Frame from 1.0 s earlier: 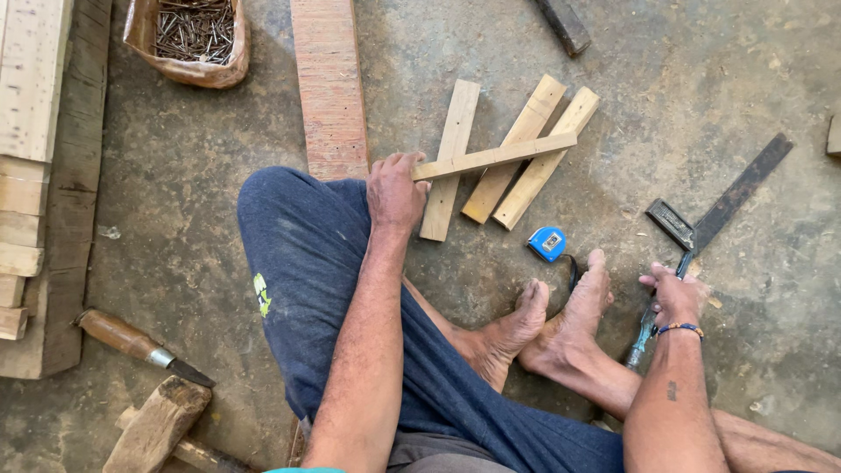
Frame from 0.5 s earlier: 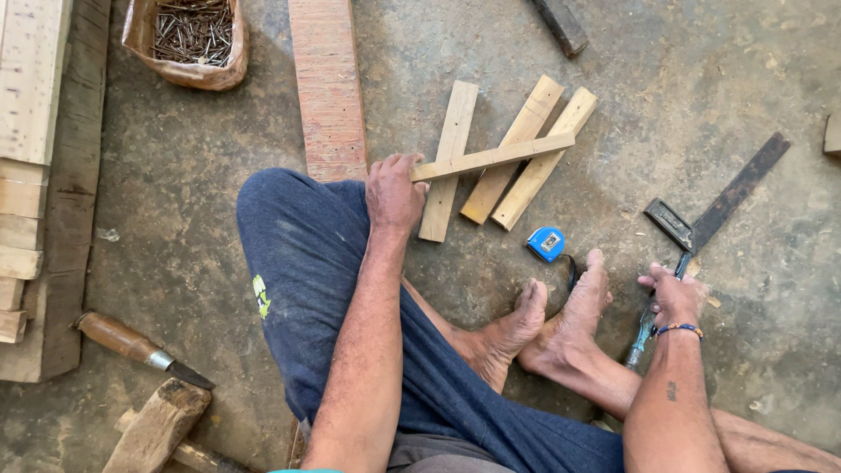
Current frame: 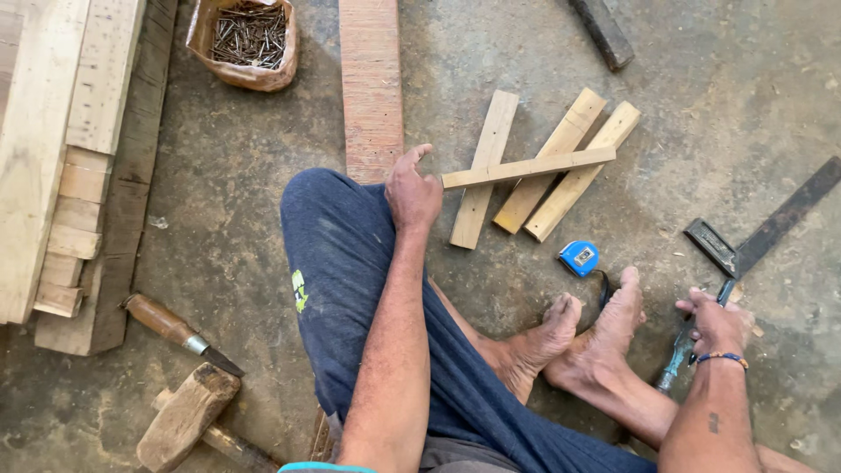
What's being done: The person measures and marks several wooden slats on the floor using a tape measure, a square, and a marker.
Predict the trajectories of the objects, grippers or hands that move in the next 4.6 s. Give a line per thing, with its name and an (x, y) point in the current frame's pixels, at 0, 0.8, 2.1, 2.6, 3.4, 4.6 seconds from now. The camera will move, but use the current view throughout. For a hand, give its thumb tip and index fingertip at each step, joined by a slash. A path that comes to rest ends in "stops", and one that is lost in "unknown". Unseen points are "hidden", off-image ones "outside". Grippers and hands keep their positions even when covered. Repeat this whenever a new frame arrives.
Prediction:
black marker pen: (724, 293) (648, 243) (721, 270) (710, 285) (744, 300) (580, 228)
left hand: (425, 178)/(427, 148) (468, 164)/(457, 135) (528, 262)/(529, 236) (521, 271)/(526, 244) (519, 273)/(523, 247) (533, 260)/(538, 224)
right hand: (693, 292)/(692, 295) (622, 260)/(640, 241) (686, 272)/(700, 277) (680, 285)/(690, 291) (705, 284)/(719, 302) (556, 251)/(585, 234)

